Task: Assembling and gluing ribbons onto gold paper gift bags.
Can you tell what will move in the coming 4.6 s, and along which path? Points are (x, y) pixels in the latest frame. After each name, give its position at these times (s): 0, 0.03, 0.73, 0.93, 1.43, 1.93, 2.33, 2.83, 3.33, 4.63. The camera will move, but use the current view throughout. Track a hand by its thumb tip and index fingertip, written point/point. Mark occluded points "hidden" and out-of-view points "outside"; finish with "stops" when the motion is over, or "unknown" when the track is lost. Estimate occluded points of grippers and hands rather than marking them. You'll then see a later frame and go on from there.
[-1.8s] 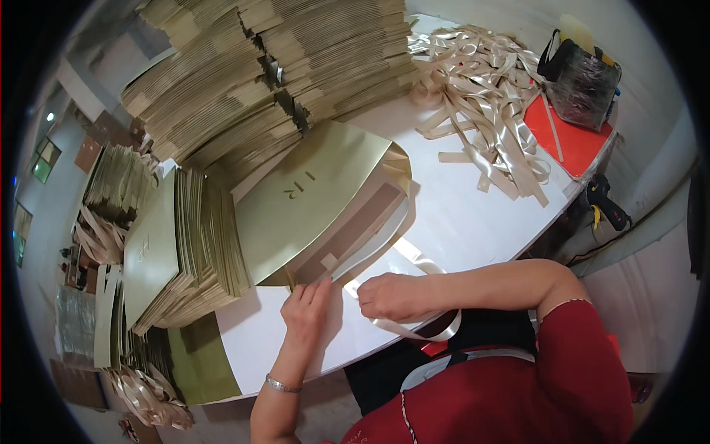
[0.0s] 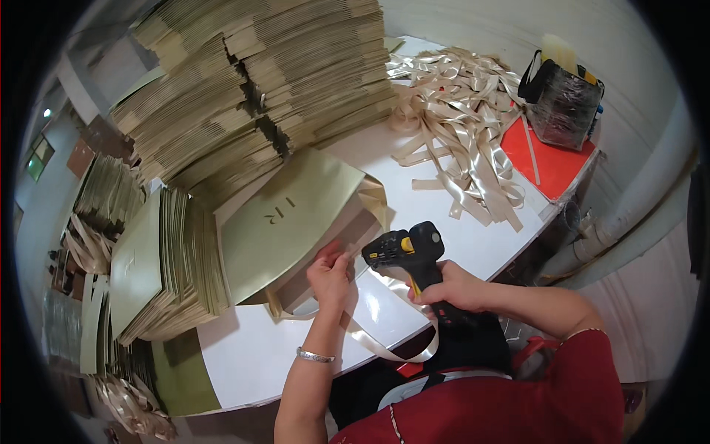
gold paper gift bag: (300, 230) (298, 229) (298, 232) (297, 233) (297, 229) (296, 229) (295, 233) (306, 231) (306, 231) (313, 242)
black and yellow glue gun: (416, 255) (416, 255) (414, 267) (378, 289) (365, 289) (330, 287) (394, 236) (507, 227) (490, 236) (577, 221)
left hand: (344, 254)/(337, 245) (346, 254)/(338, 244) (310, 323)/(311, 312) (312, 322)/(313, 313) (316, 322)/(316, 317) (319, 323)/(319, 319) (319, 325)/(319, 322) (315, 325)/(315, 324) (318, 325)/(317, 326) (304, 329)/(296, 332)
right hand: (423, 303)/(415, 288) (420, 303)/(414, 287) (431, 310)/(427, 293) (406, 330)/(389, 312) (400, 325)/(384, 307) (355, 321)/(343, 309) (408, 277)/(412, 269) (501, 271)/(494, 246) (498, 287)/(474, 264) (571, 229)/(567, 231)

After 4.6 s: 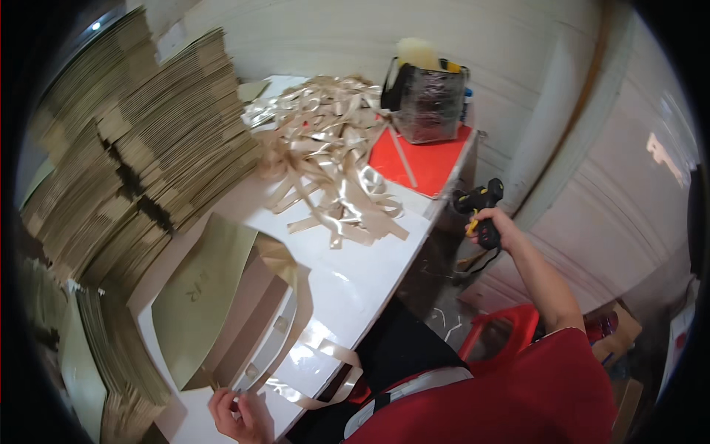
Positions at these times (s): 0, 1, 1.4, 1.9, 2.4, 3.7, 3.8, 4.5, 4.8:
gold paper gift bag: (222, 305) (203, 293) (209, 300) (218, 296) (207, 288) (247, 336) (249, 339) (201, 308) (207, 310)
champagne satin ribbon: (344, 391) (344, 391) (344, 391) (343, 406) (343, 396) outside outside outside outside
left hand: (244, 391)/(238, 396) (195, 374)/(196, 372) (269, 378)/(252, 368) (274, 361)/(254, 358) (236, 363)/(209, 340) (312, 435)/(281, 402) outside/(282, 439) (218, 419)/(221, 418) (227, 416)/(227, 414)
right hand: (477, 216)/(473, 219) (256, 270)/(260, 272) (272, 324)/(255, 306) (282, 344)/(283, 314) (276, 307)/(272, 278) (339, 338)/(316, 340) (332, 325)/(305, 325) (311, 321)/(316, 317) (301, 306)/(296, 302)

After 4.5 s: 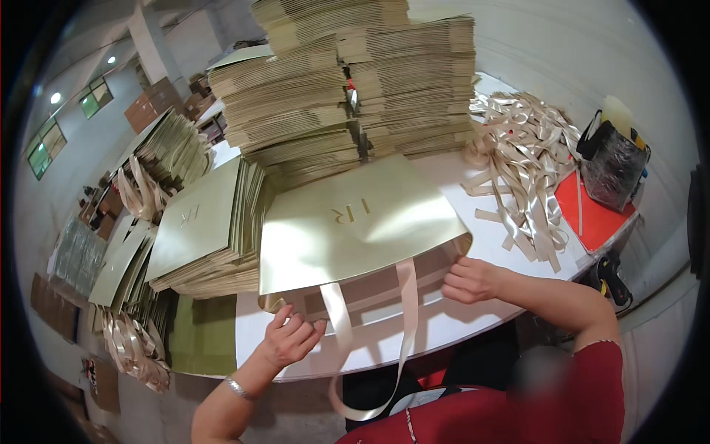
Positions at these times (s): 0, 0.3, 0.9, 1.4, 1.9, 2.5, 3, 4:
gold paper gift bag: (357, 235) (357, 241) (371, 241) (360, 251) (379, 241) (379, 241) (379, 241) (383, 215)
champagne satin ribbon: (364, 413) (364, 413) (418, 183) (322, 229) (369, 189) stops
champagne satin ribbon: hidden hidden (488, 222) (516, 187) (495, 236) (426, 297) (452, 365) (428, 299)
left hand: (312, 327)/(317, 327) (316, 331)/(317, 328) (349, 253)/(361, 235) (298, 212)/(290, 211) (448, 296)/(448, 267) (297, 372)/(300, 372) (362, 348)/(354, 353) (410, 231)/(404, 244)
right hand: (450, 291)/(457, 290) (445, 277)/(444, 271) (499, 222)/(506, 217) (522, 167)/(523, 179) (470, 277)/(462, 259) (503, 219)/(496, 221) (461, 282)/(454, 284) (430, 245)/(429, 254)

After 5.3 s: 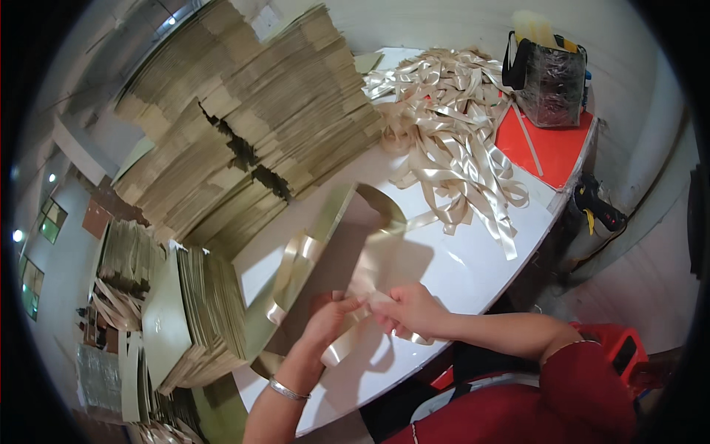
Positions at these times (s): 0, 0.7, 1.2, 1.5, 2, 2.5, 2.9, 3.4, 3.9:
gold paper gift bag: (324, 272) (294, 285) (303, 280) (312, 269) (303, 280) (316, 278) (324, 275) (315, 262) (324, 257)
champagne satin ribbon: (372, 305) (391, 301) (403, 390) (385, 395) (391, 394) (401, 389) (401, 389) (447, 367) (432, 374)
left hand: (364, 291)/(355, 279) (402, 371)/(362, 326) (330, 363)/(334, 362) (317, 343)/(324, 337) (325, 331)/(336, 333) (329, 338)/(342, 342) (325, 346)/(313, 336) (336, 335)/(333, 325) (326, 329)/(325, 324)
right hand: (373, 307)/(381, 316) (379, 358)/(376, 359) (343, 335)/(336, 323) (308, 314)/(317, 308) (309, 320)/(307, 315) (337, 329)/(330, 329) (339, 338)/(314, 323) (405, 249)/(402, 245) (416, 313)/(411, 307)

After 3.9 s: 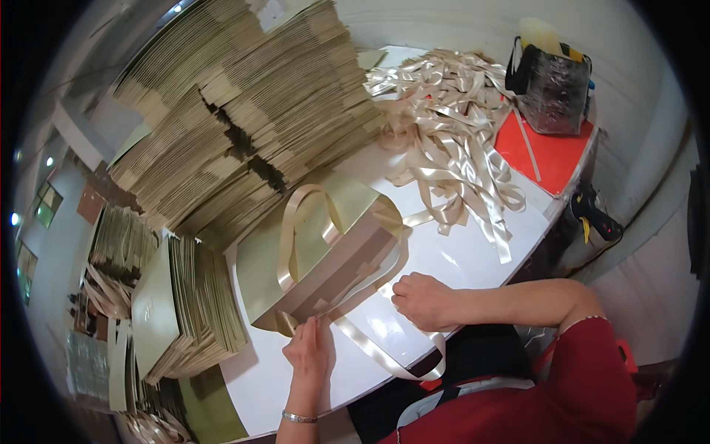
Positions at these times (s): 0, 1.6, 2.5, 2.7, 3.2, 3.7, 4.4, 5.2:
black and yellow glue gun: (592, 218) (534, 244) (442, 266) (409, 300) (388, 296) (355, 300) (441, 249) (586, 210)
left hand: (318, 323)/(317, 318) (370, 278)/(367, 273) (339, 333)/(337, 323) (340, 343)/(340, 332) (345, 337)/(345, 333) (348, 338)/(347, 335) (336, 340)/(333, 340) (320, 320)/(317, 323)
right hand: (409, 312)/(405, 306) (529, 297)/(516, 263) (453, 312)/(445, 295) (432, 342)/(419, 323) (416, 333)/(408, 318) (380, 336)/(371, 320) (467, 295)/(454, 273) (573, 220)/(586, 222)

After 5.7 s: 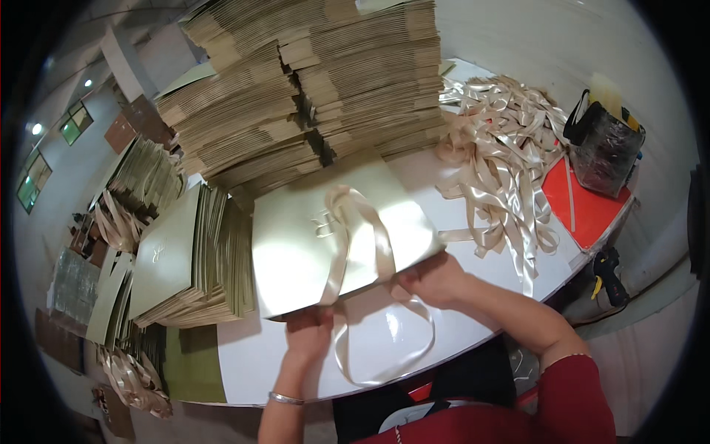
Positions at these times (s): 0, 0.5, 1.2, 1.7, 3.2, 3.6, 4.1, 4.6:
gold paper gift bag: (338, 235) (346, 239) (367, 278) (365, 280) (362, 266) (268, 214) (84, 300) (110, 295)
champagne satin ribbon: (346, 200) (346, 200) (346, 200) (346, 200) (461, 356) (349, 408) (167, 390) (121, 357)
champagne satin ribbon: (383, 379) (383, 379) (407, 381) (408, 387) (481, 352) (374, 410) (183, 398) (129, 371)
left hand: (329, 315)/(322, 291) (374, 302)/(370, 296) (388, 346)/(397, 327) (401, 335)/(397, 321) (352, 328)/(339, 310) (268, 369)/(273, 323) (113, 349)/(118, 350) (138, 320)/(129, 318)
right hand: (404, 276)/(403, 261) (386, 300)/(393, 289) (424, 356)/(409, 336) (435, 358)/(426, 332) (431, 244)/(449, 223) (400, 248)/(399, 235) (211, 311)/(196, 298) (203, 295)/(209, 277)

